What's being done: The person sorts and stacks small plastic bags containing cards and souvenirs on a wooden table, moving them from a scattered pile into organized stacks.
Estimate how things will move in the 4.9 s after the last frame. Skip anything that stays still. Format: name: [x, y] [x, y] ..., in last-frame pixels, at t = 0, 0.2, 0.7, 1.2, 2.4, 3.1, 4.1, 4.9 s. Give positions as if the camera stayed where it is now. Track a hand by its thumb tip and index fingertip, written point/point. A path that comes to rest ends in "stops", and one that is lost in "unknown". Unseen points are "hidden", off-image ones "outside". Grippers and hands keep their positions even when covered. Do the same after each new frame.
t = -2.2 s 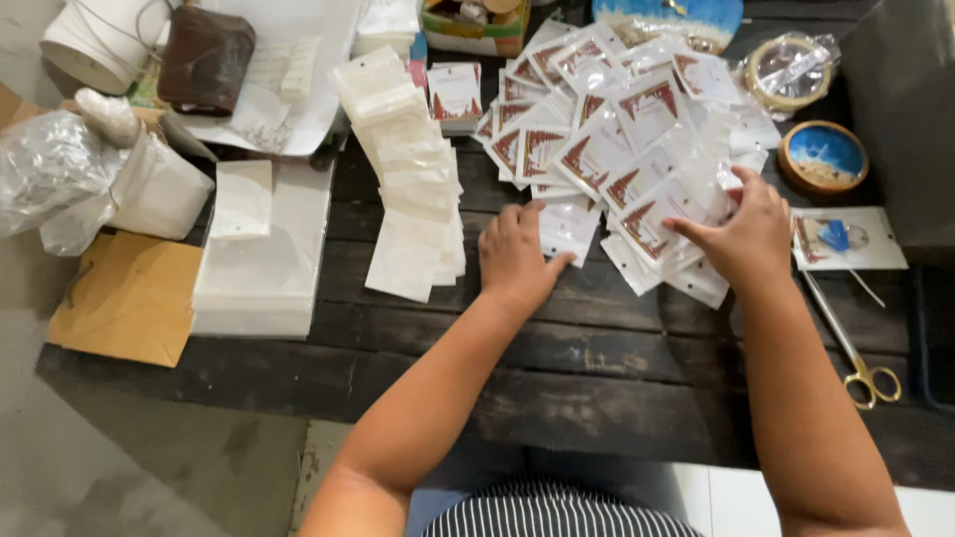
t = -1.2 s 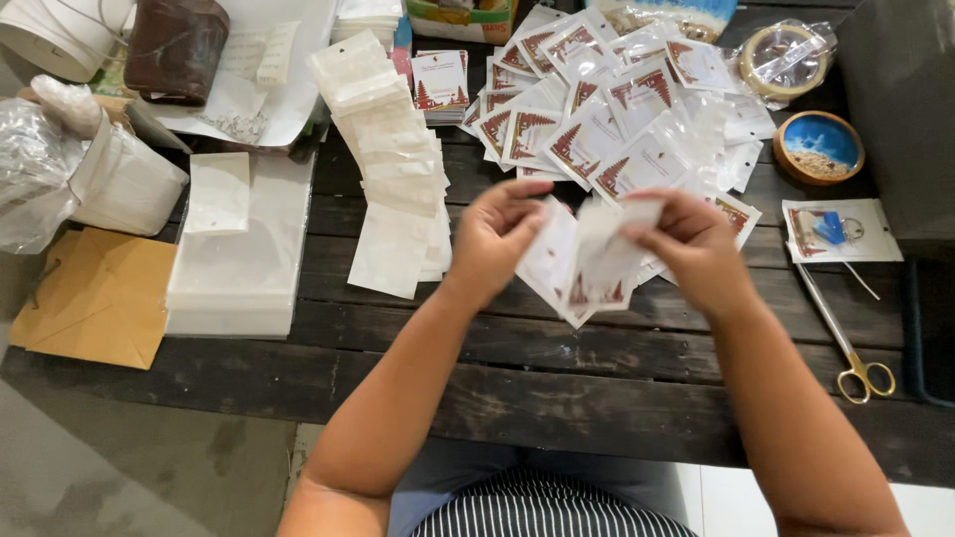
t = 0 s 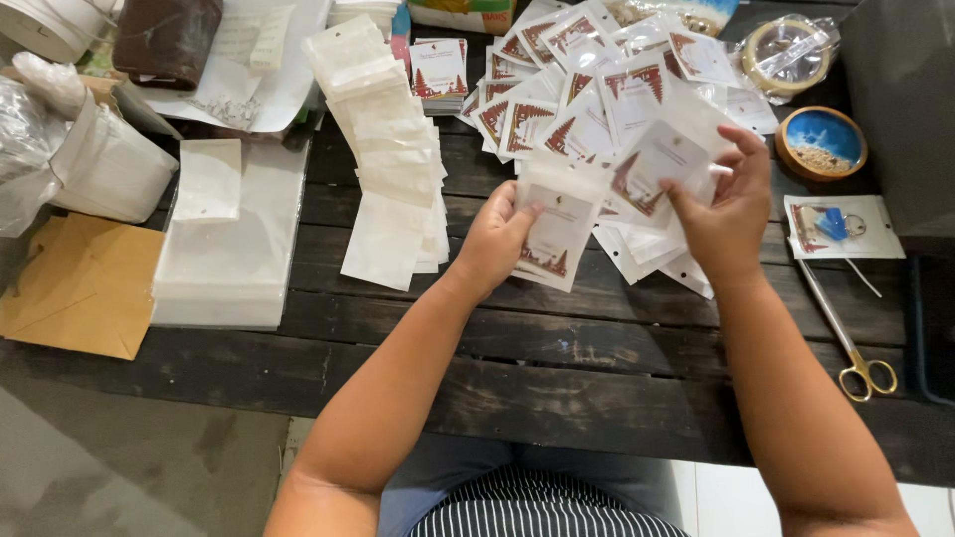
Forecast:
stack of bagged cards: [557, 224] [578, 239] [566, 222] [565, 215] [536, 184] [586, 221] [535, 186] [529, 186]
bagged card with red trees: [664, 161] [629, 173] hidden hidden hidden hidden hidden hidden
bagged card with red trees: hidden hidden [663, 167] [627, 193] hidden hidden hidden hidden
bagged card with red trees: hidden hidden hidden [720, 231] [663, 189] [623, 212] hidden hidden
bagged card with red trees: hidden hidden [639, 260] [639, 260] [639, 260] [639, 260] [654, 214] hidden
bagged card with red trees: hidden hidden hidden hidden [701, 282] [701, 282] [701, 282] [702, 261]
left hand: [538, 203]/[544, 197] [567, 224]/[564, 216] [556, 209]/[557, 207] [552, 216]/[552, 195] [512, 190]/[508, 170] [569, 222]/[570, 213] [511, 189]/[521, 174] [501, 185]/[503, 175]
right hand: [657, 183]/[729, 130] [651, 208]/[702, 136] [668, 184]/[726, 147] [609, 223]/[617, 197] [691, 185]/[729, 144] [658, 197]/[636, 178] [645, 204]/[658, 185] [683, 266]/[722, 189]

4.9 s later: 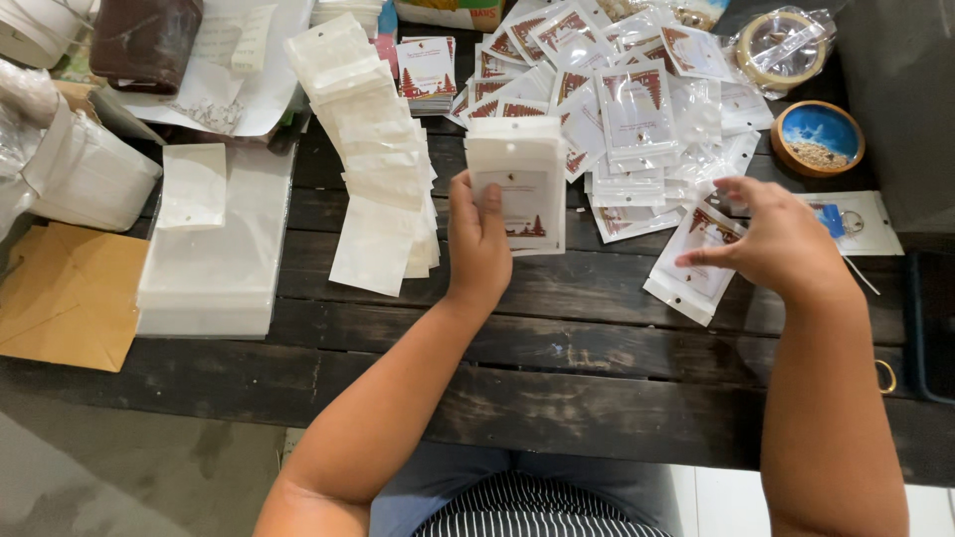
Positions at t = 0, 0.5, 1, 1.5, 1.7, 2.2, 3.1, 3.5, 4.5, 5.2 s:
stack of bagged cards: [518, 188] [504, 184] [561, 214] [504, 192] [504, 193] [502, 189] [528, 192] [599, 244] [578, 206] [500, 177]
bagged card with red trees: [697, 261] [671, 186] [590, 217] hidden hidden hidden hidden hidden hidden hidden
bagged cards with red trees: [637, 113] [637, 113] [637, 113] [629, 122] [626, 142] [625, 154] [690, 166] [625, 223] hidden hidden
left hand: [489, 187]/[492, 177] [473, 183]/[473, 172] [521, 205]/[536, 196] [478, 188]/[480, 180] [480, 186]/[470, 167] [481, 186]/[479, 169] [498, 196]/[503, 179] [562, 244]/[572, 232] [549, 223]/[534, 181] [505, 203]/[467, 166]
right hand: [678, 267]/[717, 187] [688, 217]/[683, 208] [594, 245]/[567, 223] [623, 196]/[633, 142] [644, 198]/[635, 151] [617, 188]/[662, 154] [727, 170]/[766, 151] [660, 221]/[654, 203] [598, 232]/[638, 172] [623, 195]/[612, 162]

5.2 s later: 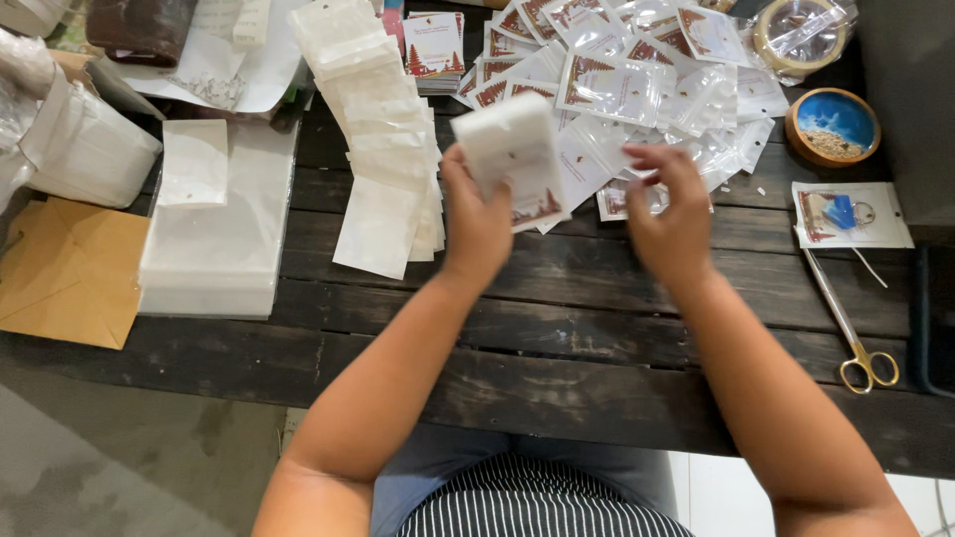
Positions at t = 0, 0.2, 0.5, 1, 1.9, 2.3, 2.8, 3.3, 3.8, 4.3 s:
stack of bagged cards: [510, 161] [492, 154] [492, 155] [488, 151] [542, 187] [545, 187] [557, 166] [564, 162] [522, 191] [533, 191]
bagged cards with red trees: [585, 164] [585, 164] [567, 179] [573, 174] [643, 188] [584, 173] [565, 188] hidden hidden hidden
bagged cards with red trees: hidden hidden hidden hidden hidden hidden hidden hidden [621, 155] [684, 152]
left hand: [515, 187]/[477, 149] [488, 177]/[450, 144] [491, 176]/[454, 144] [485, 170]/[444, 140] [526, 203]/[507, 152] [568, 208]/[520, 158] [552, 202]/[518, 142] [543, 194]/[531, 148] [514, 206]/[464, 144] [511, 201]/[477, 160]
right hand: [635, 183]/[625, 148] [627, 169]/[613, 140] [584, 190]/[622, 138] [584, 162]/[627, 126] [654, 181]/[645, 158] [586, 175]/[613, 97] [558, 202]/[584, 158] [578, 199]/[590, 144] [628, 173]/[610, 142] [665, 150]/[655, 146]

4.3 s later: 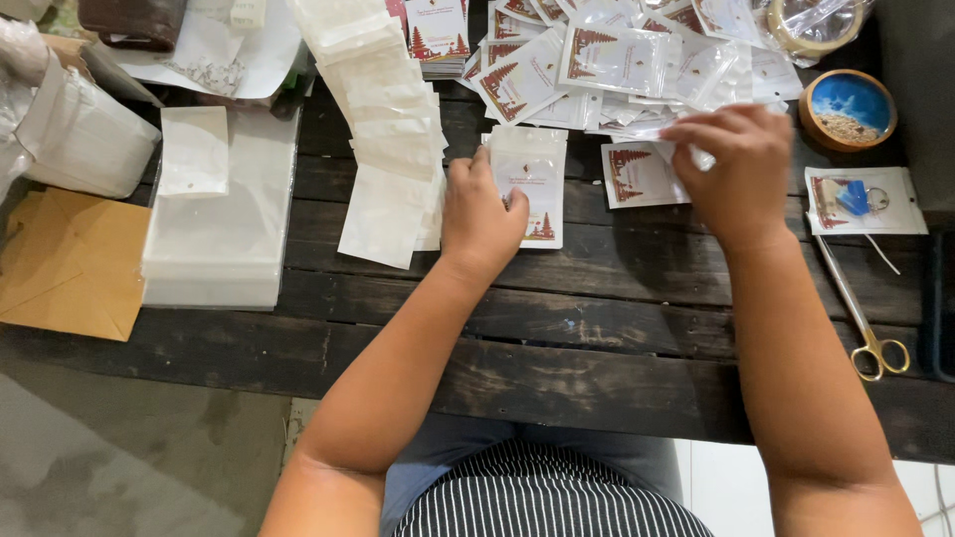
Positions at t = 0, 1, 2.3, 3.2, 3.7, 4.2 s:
bagged cards with red trees: [694, 137] [574, 191] hidden hidden hidden hidden
bagged cards with red trees: [619, 60] [619, 60] [619, 60] [625, 93] [676, 88] [594, 236]
left hand: [516, 189]/[481, 147] [496, 148]/[550, 194] [526, 190]/[493, 163] [531, 186]/[496, 155] [533, 184]/[491, 149] [519, 148]/[586, 190]
right hand: [674, 135]/[664, 131] [597, 172]/[613, 185] [597, 159]/[619, 128] [641, 109]/[638, 68] [672, 96]/[667, 67] [607, 231]/[586, 231]

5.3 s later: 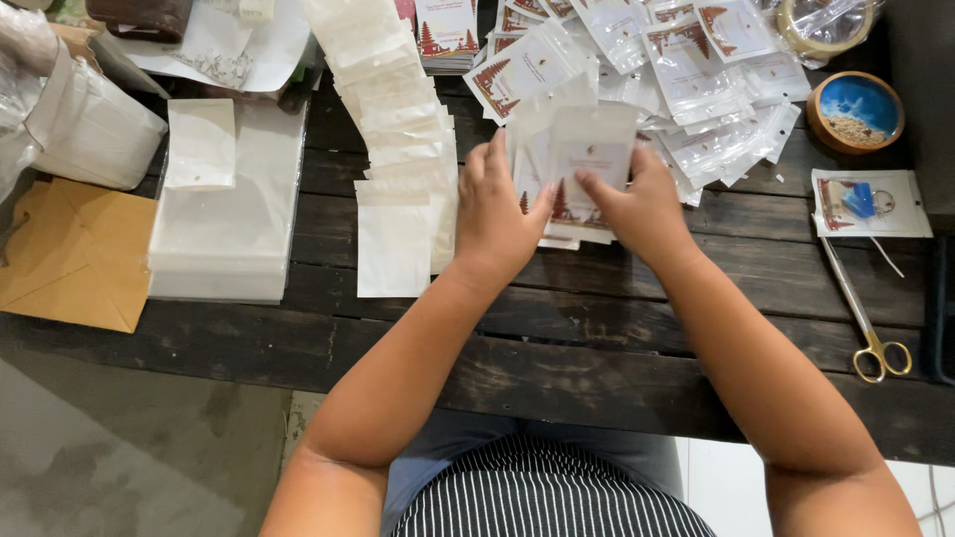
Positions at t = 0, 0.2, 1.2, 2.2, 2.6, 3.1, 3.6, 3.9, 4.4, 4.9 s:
stack of bagged cards: [537, 179] [554, 174] [583, 159] [563, 181] [565, 210] stops
bunch of bagged cards: hidden hidden hidden [690, 76] [669, 56] [657, 55] [631, 35] [689, 39] [591, 131] [603, 128]
left hand: [548, 188]/[499, 136] [542, 189]/[494, 141] [565, 185]/[554, 152] [529, 172]/[508, 134] [533, 194]/[535, 159] [534, 186]/[529, 127] [533, 186]/[528, 132] [536, 152]/[534, 120] [566, 176]/[550, 135] [606, 199]/[580, 141]
right hand: [573, 180]/[600, 158] [548, 189]/[588, 141] [613, 166]/[694, 80] [618, 155]/[630, 142] [664, 133]/[669, 64] [630, 112]/[619, 88] [709, 42]/[700, 36] [750, 47]/[741, 53] [652, 172]/[624, 178] [620, 174]/[647, 142]

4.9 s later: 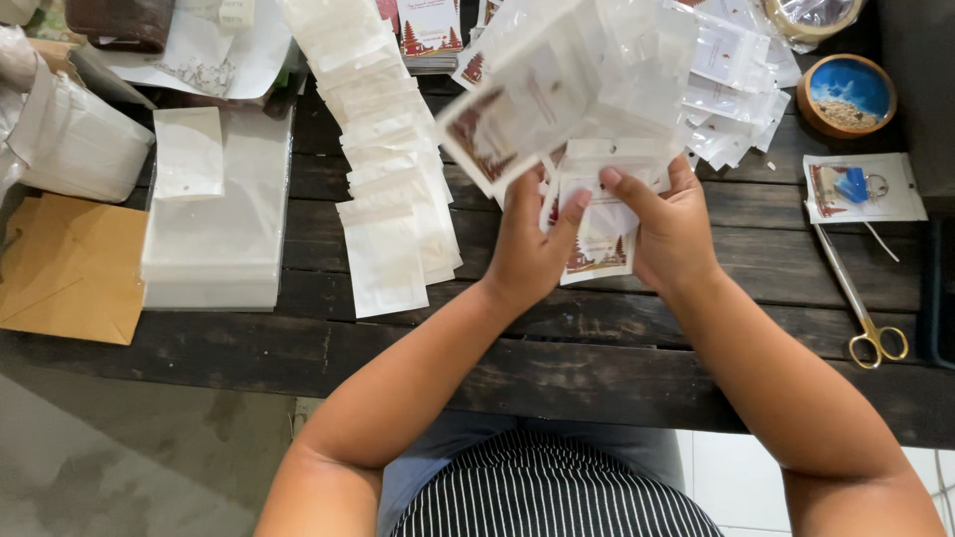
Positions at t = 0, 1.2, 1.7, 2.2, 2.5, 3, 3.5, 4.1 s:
stack of bagged cards: [553, 202] [553, 202] [553, 202] [553, 202] [553, 202] [526, 193] [540, 169] [521, 171]
bunch of bagged cards: [582, 127] [561, 169] [581, 198] [594, 221] [593, 217] [570, 208] hidden hidden
left hand: [590, 197]/[561, 140] [572, 186]/[557, 171] [614, 226]/[542, 151] [618, 269]/[560, 170] [569, 233]/[556, 167] [522, 189]/[472, 151] [527, 189]/[482, 151] [502, 177]/[457, 125]
right hand: [603, 171]/[630, 137] [585, 203]/[613, 163] [589, 252]/[640, 161] [589, 258]/[639, 194] [589, 249]/[613, 207] [569, 229]/[587, 176] [541, 180]/[551, 149] [568, 142]/[572, 124]

